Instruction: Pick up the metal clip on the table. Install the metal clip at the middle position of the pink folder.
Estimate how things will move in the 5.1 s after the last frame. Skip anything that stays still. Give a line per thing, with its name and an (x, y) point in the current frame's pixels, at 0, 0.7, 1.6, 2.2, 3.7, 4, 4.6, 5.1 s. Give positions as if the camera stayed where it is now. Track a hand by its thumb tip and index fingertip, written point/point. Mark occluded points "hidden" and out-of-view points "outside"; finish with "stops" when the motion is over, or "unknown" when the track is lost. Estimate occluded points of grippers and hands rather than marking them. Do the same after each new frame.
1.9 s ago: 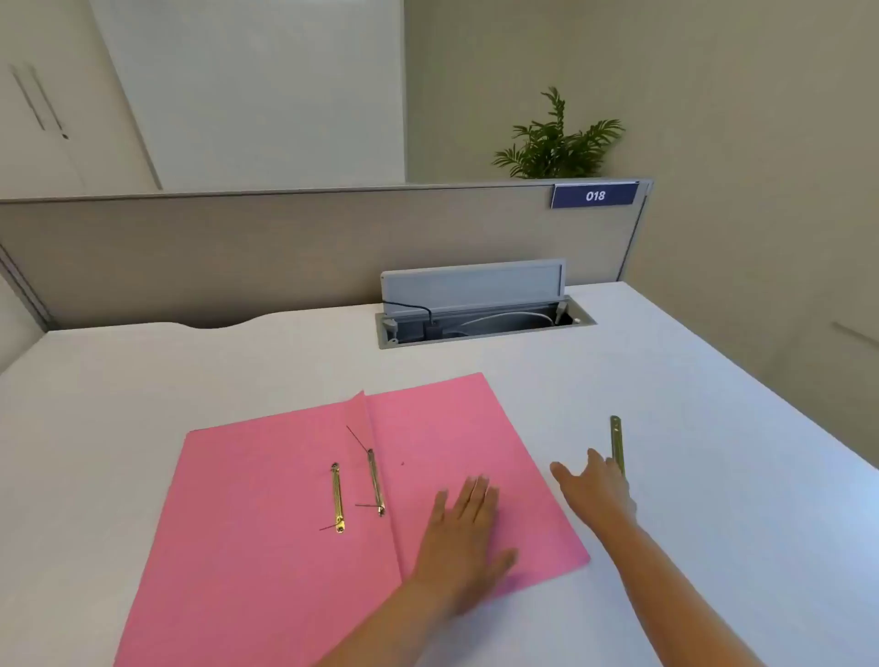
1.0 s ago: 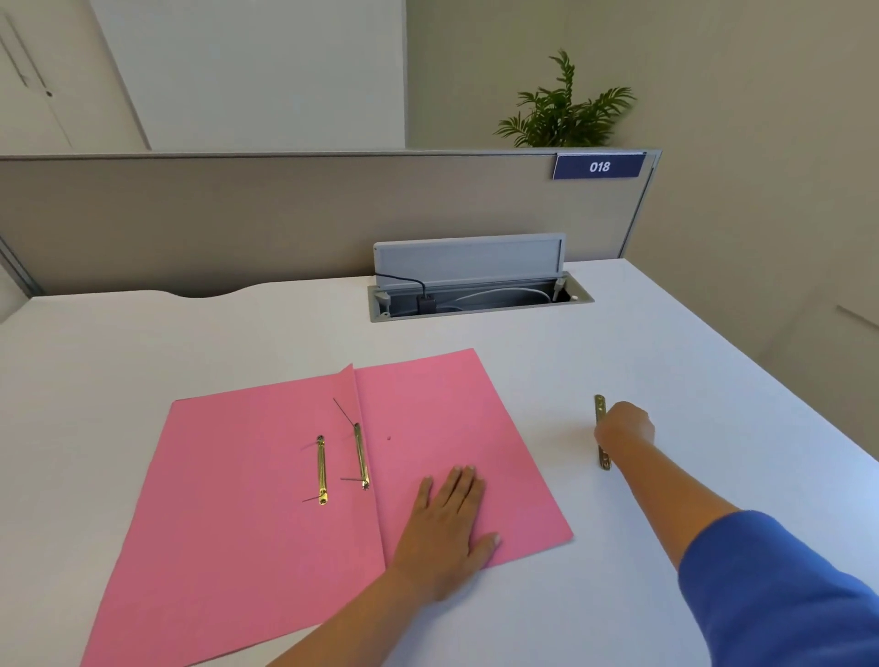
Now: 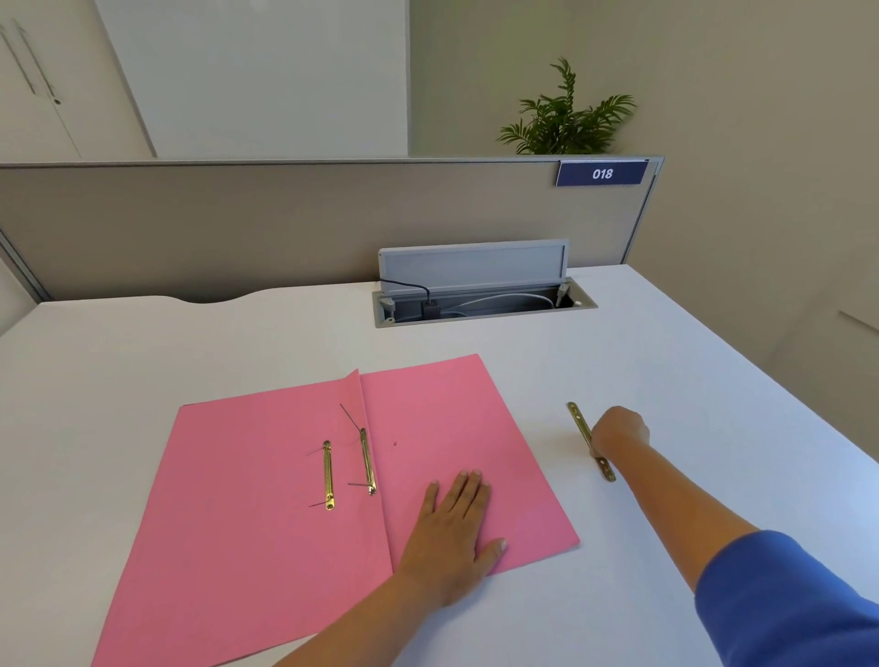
gold metal clip bar: (591, 441) (587, 443) (403, 427) (356, 453) (354, 441) stops
left hand: (500, 536)/(484, 476) (500, 535)/(485, 475) (413, 440)/(413, 434) (362, 463)/(360, 442) (341, 450)/(361, 418) (348, 426)/(365, 433) (348, 436)/(366, 427) (350, 435)/(365, 422)
right hand: (597, 463)/(602, 453) (601, 472)/(606, 465) (423, 457)/(421, 457) (367, 446)/(366, 455) (363, 440)/(356, 438) (362, 437)/(354, 439) (364, 438)/(356, 438) (365, 439)/(363, 438)

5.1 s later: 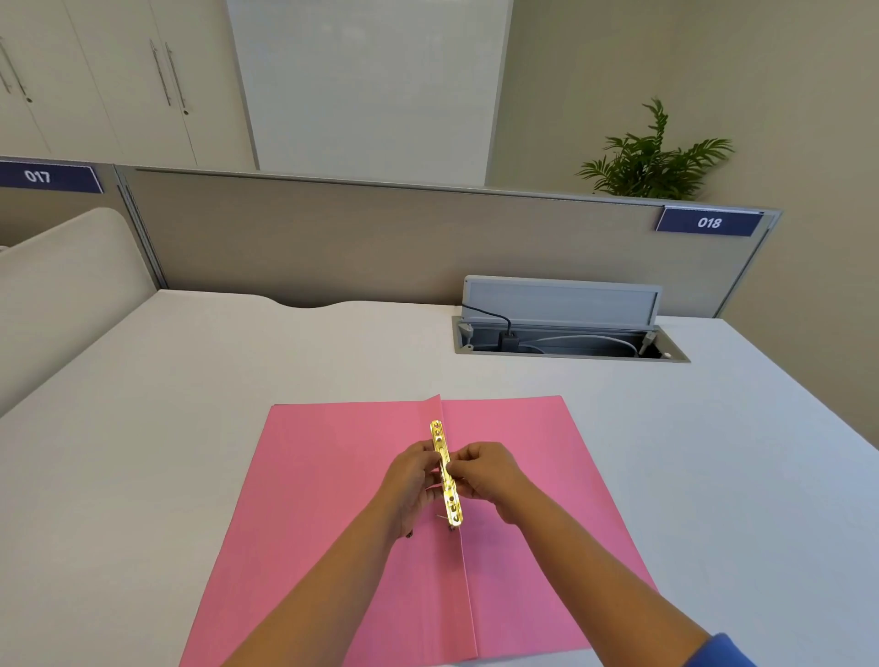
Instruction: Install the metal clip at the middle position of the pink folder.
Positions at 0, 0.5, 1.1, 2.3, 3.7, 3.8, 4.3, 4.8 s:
gold metal clip bar: (446, 473) (445, 472) (463, 456) (438, 469) (441, 479) (442, 483) (446, 488) (450, 500)
left hand: (435, 464)/(452, 453) (438, 462)/(452, 449) (439, 446)/(452, 437) (433, 456)/(445, 446) (437, 466)/(446, 450) (438, 469)/(445, 453) (429, 473)/(436, 455) (439, 496)/(449, 461)
right hand: (451, 471)/(446, 469) (450, 471)/(441, 469) (469, 457)/(459, 456) (466, 513)/(439, 506) (451, 508)/(434, 510) (460, 504)/(443, 503) (452, 513)/(457, 518) (453, 512)/(464, 520)

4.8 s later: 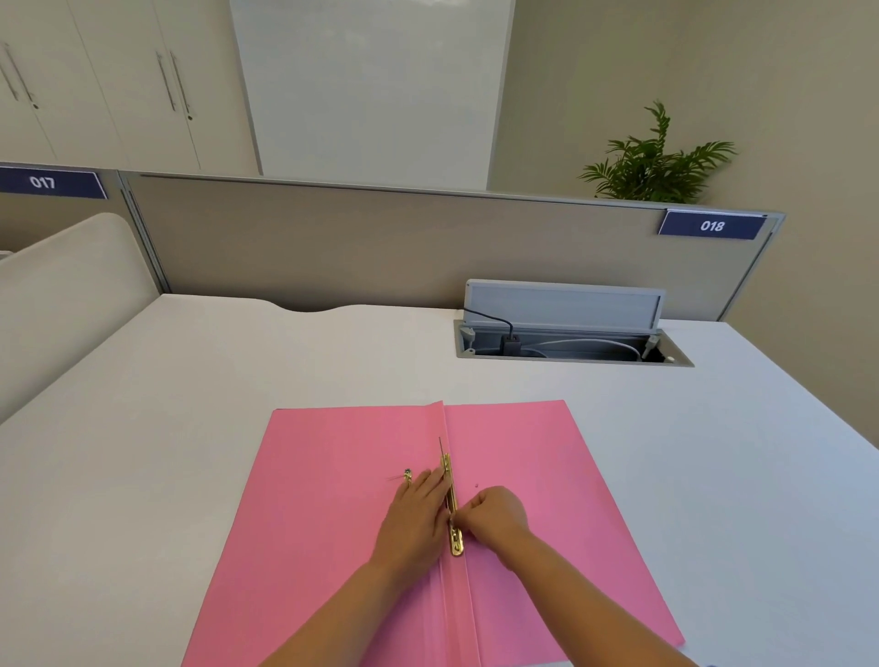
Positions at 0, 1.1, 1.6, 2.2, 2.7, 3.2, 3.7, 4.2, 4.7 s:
right hand: (455, 518)/(466, 527) (468, 532)/(458, 536) (478, 544)/(457, 531) (469, 639)/(476, 607) (455, 469)/(452, 453) (455, 457)/(452, 455) (447, 452)/(438, 456) (448, 451)/(464, 439) (480, 626)/(488, 533)

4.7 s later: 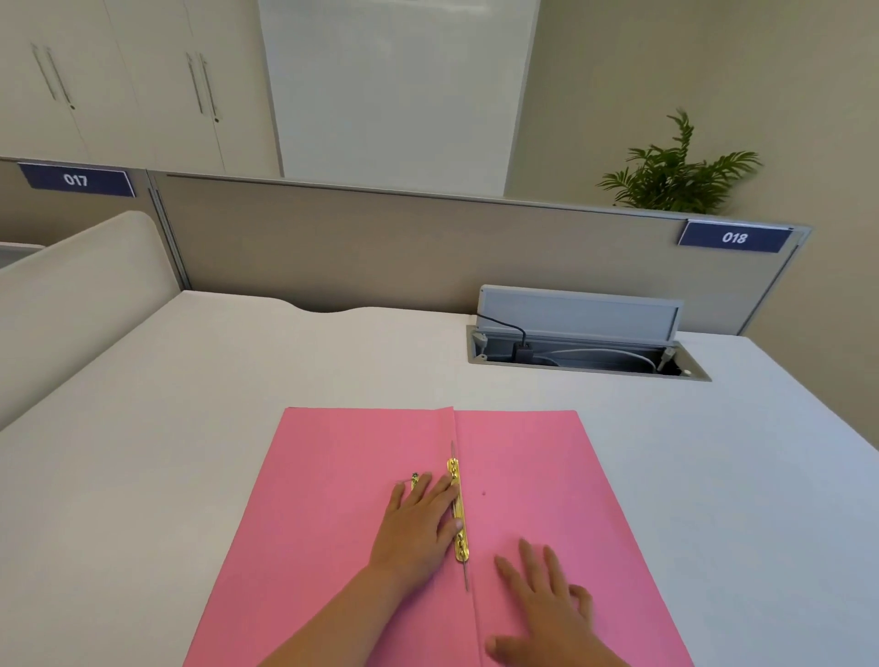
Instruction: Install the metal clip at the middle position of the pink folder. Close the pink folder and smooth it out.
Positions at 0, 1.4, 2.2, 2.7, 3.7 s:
pink folder: (442, 534) (460, 500) (561, 498) (544, 506) (471, 436)
left hand: (457, 514)/(458, 479) (336, 385)/(333, 408) (484, 503)/(471, 497) (470, 501)/(466, 503) (412, 424)/(410, 431)
right hand: (483, 635)/(496, 541) (485, 606)/(507, 524) (667, 466)/(641, 512) (643, 546)/(624, 544) (563, 482)/(556, 478)

